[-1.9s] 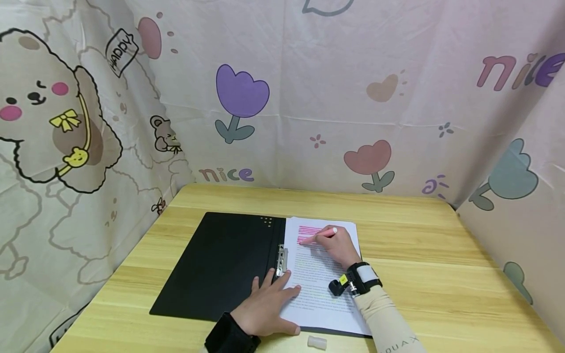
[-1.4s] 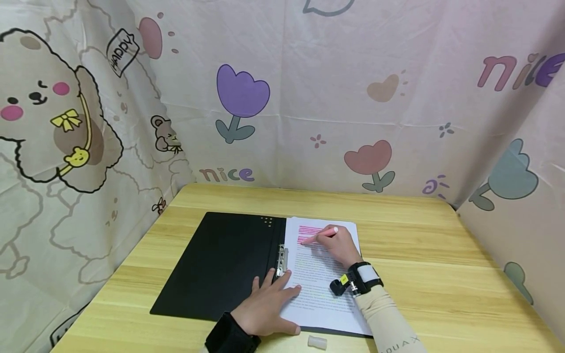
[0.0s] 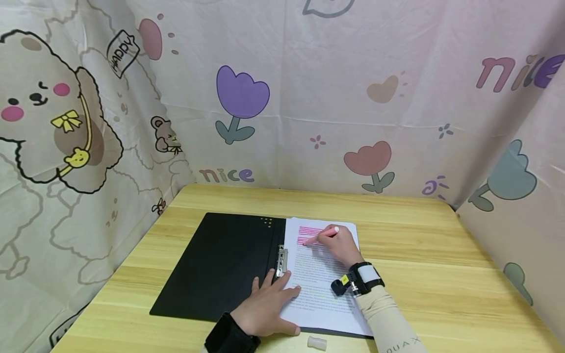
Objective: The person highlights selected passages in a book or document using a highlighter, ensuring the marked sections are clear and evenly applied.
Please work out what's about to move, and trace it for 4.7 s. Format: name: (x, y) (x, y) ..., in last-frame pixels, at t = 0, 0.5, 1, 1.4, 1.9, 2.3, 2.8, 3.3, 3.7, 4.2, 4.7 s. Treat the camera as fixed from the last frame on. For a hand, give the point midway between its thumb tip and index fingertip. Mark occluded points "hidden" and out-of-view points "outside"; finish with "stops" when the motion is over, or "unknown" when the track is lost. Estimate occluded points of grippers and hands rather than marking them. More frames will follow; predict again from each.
pink highlighter: (320, 236) (322, 236) (323, 237) (324, 236) (326, 236) (328, 236) (330, 236) (332, 235) (334, 235) stops
right hand: (313, 242) (315, 242) (318, 244) (320, 244) (322, 245) (323, 245) (323, 242) (325, 242) (329, 243) stops

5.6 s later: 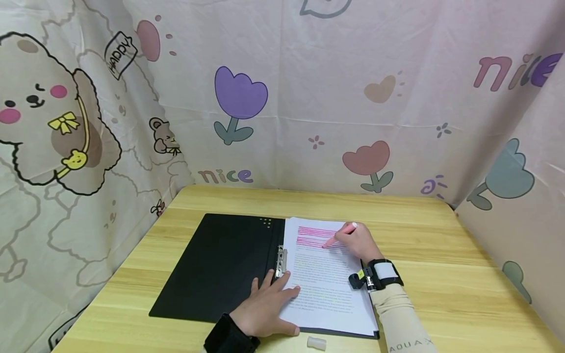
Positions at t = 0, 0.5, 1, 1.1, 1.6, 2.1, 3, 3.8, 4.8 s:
pink highlighter: (339, 235) (340, 236) (342, 236) (342, 236) (345, 237) (347, 236) (350, 237) (352, 237) (356, 237)
right hand: (334, 243) (335, 242) (337, 243) (339, 244) (339, 243) (343, 245) (346, 244) (345, 242) (354, 244)

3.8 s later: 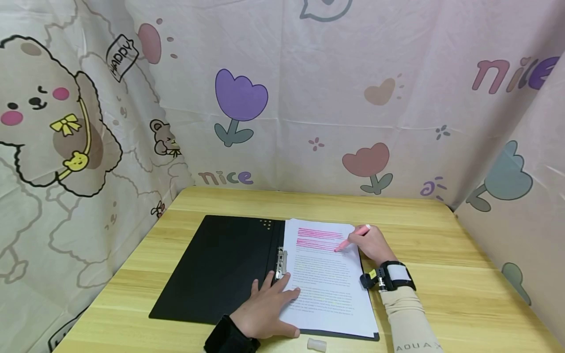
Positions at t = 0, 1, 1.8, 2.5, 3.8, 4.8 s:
pink highlighter: (351, 238) (356, 238) (358, 240) (363, 242) (316, 239) (315, 240)
right hand: (345, 243) (354, 245) (355, 245) (362, 245) (309, 243) (308, 245)

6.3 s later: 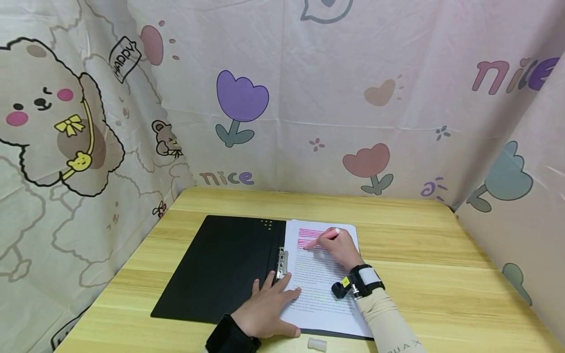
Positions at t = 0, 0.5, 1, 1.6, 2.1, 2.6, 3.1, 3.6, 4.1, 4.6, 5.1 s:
pink highlighter: (320, 239) (323, 239) (326, 239) (328, 239) (329, 239) (329, 239) (331, 239) (335, 239) (337, 239) stops
right hand: (315, 246) (317, 245) (321, 245) (324, 246) (324, 246) (325, 246) (326, 245) (330, 245) (331, 245) stops

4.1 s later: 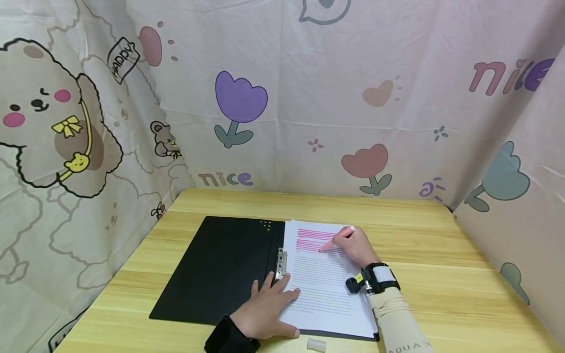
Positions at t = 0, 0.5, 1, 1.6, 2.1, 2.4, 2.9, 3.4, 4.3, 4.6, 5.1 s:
pink highlighter: (336, 239) (338, 239) (339, 240) (341, 240) (343, 239) (343, 240) (345, 240) (347, 240) (350, 241) stops
right hand: (330, 245) (334, 246) (333, 245) (336, 245) (338, 245) (339, 246) (340, 245) (341, 245) (346, 245) stops

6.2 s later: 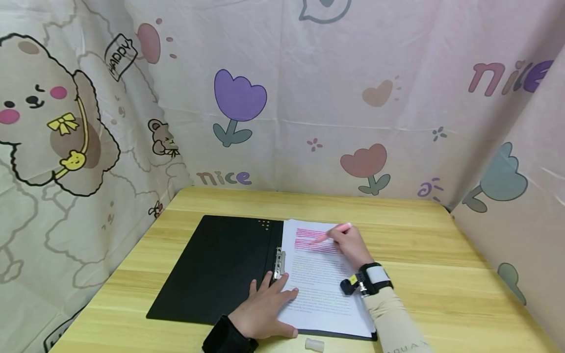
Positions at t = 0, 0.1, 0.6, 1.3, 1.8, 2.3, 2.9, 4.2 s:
pink highlighter: (329, 234) (318, 235) (314, 241) (314, 242) (314, 242) (315, 243) (317, 242) (323, 242)
right hand: (327, 240) (315, 240) (306, 244) (305, 247) (306, 248) (309, 249) (312, 247) (319, 248)

